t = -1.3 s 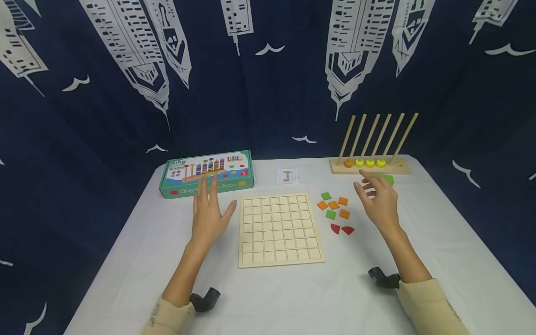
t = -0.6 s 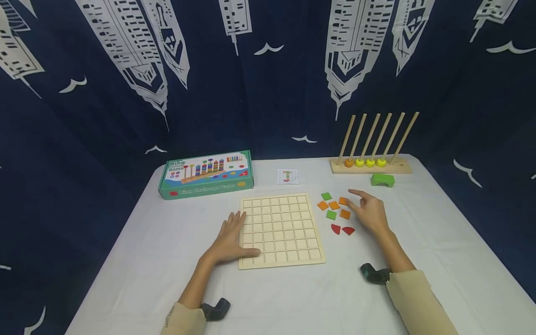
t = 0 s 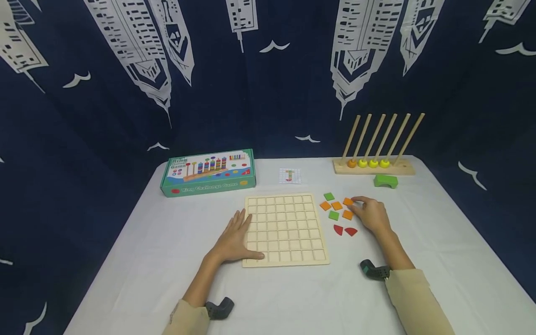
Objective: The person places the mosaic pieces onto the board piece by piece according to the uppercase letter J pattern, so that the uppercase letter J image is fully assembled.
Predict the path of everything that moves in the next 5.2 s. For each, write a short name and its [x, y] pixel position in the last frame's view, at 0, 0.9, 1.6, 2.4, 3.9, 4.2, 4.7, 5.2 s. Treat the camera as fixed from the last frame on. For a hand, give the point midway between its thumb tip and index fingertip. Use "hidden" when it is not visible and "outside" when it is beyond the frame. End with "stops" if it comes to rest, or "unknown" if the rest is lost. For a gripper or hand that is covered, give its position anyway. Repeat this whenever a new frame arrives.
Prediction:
orange square tile: [348, 202] [296, 207] [271, 207] stops
green square tile: [329, 196] [329, 196] [329, 196] hidden [319, 195] [296, 199] [283, 205] [283, 207]
right hand: [357, 203] [304, 207] [279, 206] [312, 196] [327, 196] [305, 200] [291, 204] [290, 206]

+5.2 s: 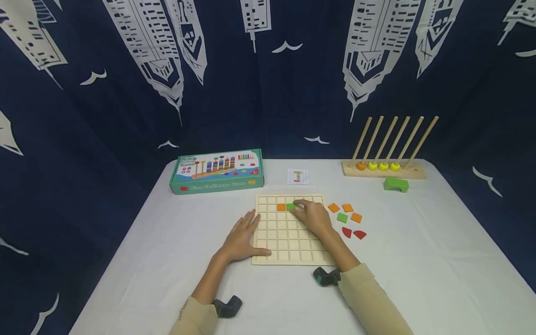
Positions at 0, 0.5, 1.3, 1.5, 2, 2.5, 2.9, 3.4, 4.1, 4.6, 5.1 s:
orange square tile: [334, 207] [334, 208] [334, 208] [334, 208] [319, 208] [303, 208] stops
right hand: [298, 207] [327, 205] [340, 209] [340, 208] [325, 207] [308, 207] [306, 207] [307, 206] [340, 203] [355, 209] [352, 207]

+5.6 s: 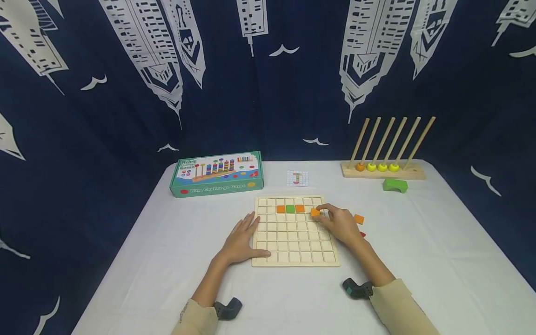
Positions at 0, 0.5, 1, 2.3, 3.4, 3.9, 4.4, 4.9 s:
orange square tile: [315, 212] [295, 215] [291, 217] stops
green square tile: [342, 219] [342, 219] [342, 219] [342, 218] [318, 219] [296, 223] [292, 225] [292, 226]
right hand: [322, 213] [301, 215] [297, 216] [349, 216] [325, 219] [303, 225] [299, 226] [305, 221]

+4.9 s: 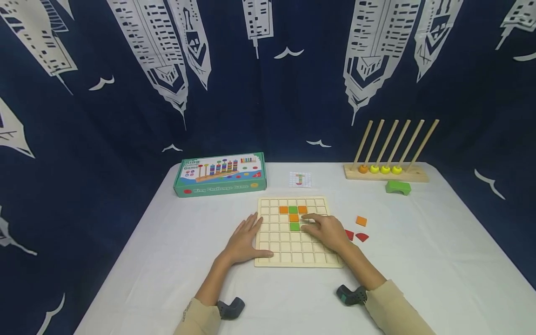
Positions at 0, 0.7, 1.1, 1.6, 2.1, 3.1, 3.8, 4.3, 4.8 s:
orange square tile: [361, 221] [362, 220] [361, 221] [342, 224] [310, 233] [296, 236] stops
right hand: [308, 222] [365, 219] [369, 222] [349, 225] [317, 235] [301, 237] [310, 236] [346, 234] [356, 234]

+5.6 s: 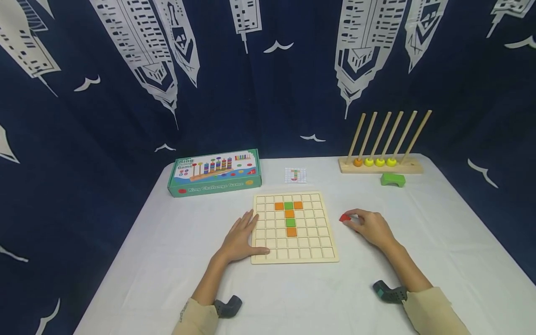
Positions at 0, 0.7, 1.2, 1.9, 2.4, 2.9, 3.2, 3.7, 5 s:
red quarter-circle tile: [345, 218] [314, 229] [293, 241] stops
red quarter-circle tile: [359, 229] [359, 229] [359, 229] [359, 229] [359, 229] [359, 229] [359, 228] [351, 219] [351, 217]
right hand: [352, 219] [319, 230] [297, 241] [297, 242] [318, 235] [358, 227] [364, 228] [357, 221] [359, 219]

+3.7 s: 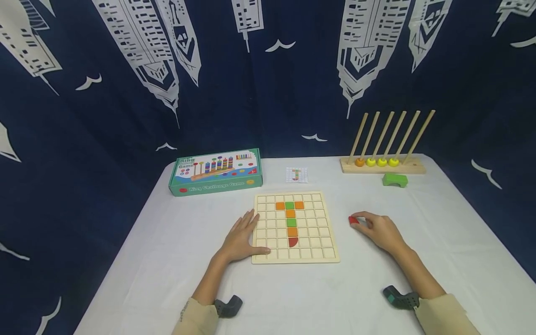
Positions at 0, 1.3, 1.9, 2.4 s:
red quarter-circle tile: [353, 220] [352, 217] [304, 229] [282, 242]
right hand: [358, 221] [360, 219] [311, 230] [289, 242]

